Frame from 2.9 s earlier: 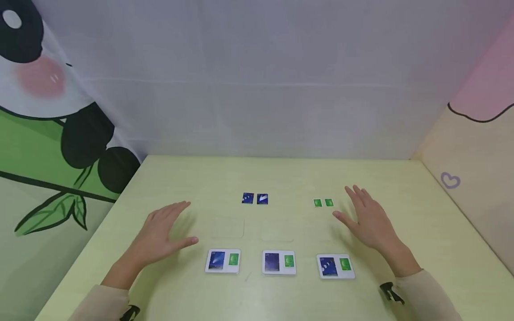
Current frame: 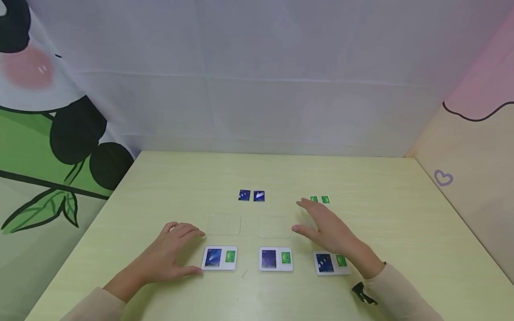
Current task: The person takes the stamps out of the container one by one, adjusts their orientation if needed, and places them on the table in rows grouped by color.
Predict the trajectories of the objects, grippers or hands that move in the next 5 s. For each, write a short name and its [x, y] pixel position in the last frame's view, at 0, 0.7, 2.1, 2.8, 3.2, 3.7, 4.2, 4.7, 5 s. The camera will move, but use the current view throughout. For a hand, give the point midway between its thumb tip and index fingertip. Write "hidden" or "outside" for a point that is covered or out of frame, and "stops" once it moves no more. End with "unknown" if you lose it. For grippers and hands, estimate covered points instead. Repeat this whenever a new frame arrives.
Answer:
right hand: [287, 214] [277, 221] [264, 232] [260, 232] [257, 232] [252, 232] [246, 233] [238, 234] [234, 234]

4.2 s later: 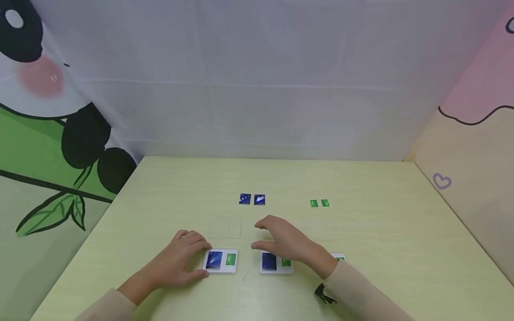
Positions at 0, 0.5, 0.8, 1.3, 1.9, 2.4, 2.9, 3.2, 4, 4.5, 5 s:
right hand: [247, 235] [239, 236] [235, 236] [231, 237] [226, 238] [223, 240] [219, 243] [215, 246] [209, 253] [208, 255] [208, 257]

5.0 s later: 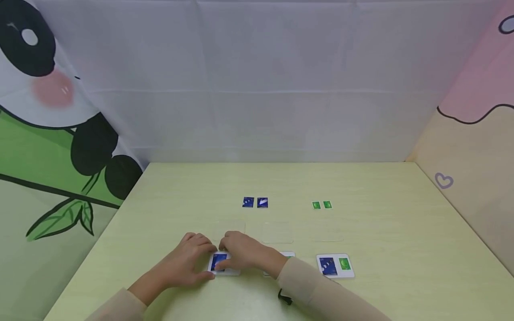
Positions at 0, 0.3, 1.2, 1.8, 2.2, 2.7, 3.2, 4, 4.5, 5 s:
right hand: [212, 260] [212, 260] [213, 262] [214, 259] [215, 258] [215, 256] [214, 256] [214, 253] [215, 251] [218, 249]

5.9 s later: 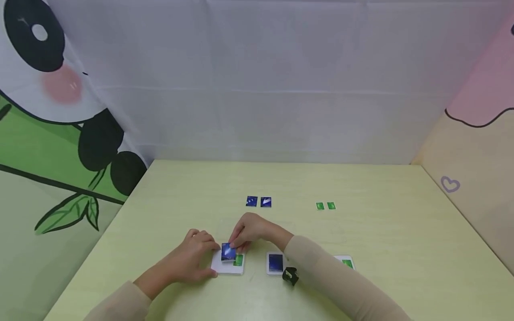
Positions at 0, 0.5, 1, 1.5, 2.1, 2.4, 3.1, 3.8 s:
blue square stamp: [229, 251] [229, 250] [230, 247] [230, 245] [232, 240] [234, 237] [233, 229] [233, 222]
right hand: [225, 245] [225, 244] [226, 241] [225, 238] [227, 233] [228, 230] [228, 222] [227, 216]

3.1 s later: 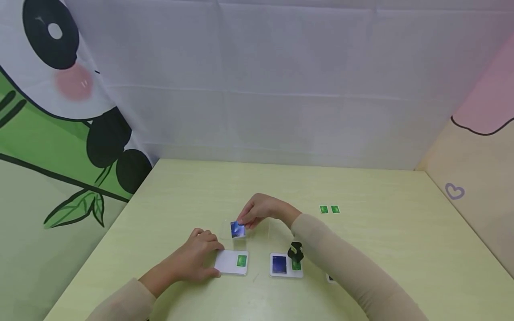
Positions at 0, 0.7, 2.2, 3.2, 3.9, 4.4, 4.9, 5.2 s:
blue square stamp: [238, 229] [237, 223] [242, 212] [243, 208] [244, 205] stops
right hand: [233, 223] [232, 216] [236, 206] [237, 202] [239, 200] stops

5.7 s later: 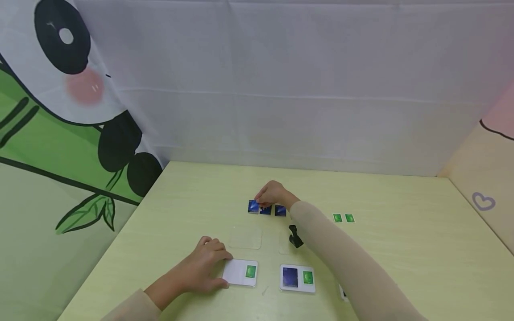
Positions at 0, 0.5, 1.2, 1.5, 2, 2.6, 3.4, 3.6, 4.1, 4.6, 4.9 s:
right hand: [249, 201] [248, 202] [250, 200] [252, 197] [252, 194] [251, 193] [246, 204] [244, 206] [243, 211] [240, 216] [241, 218]

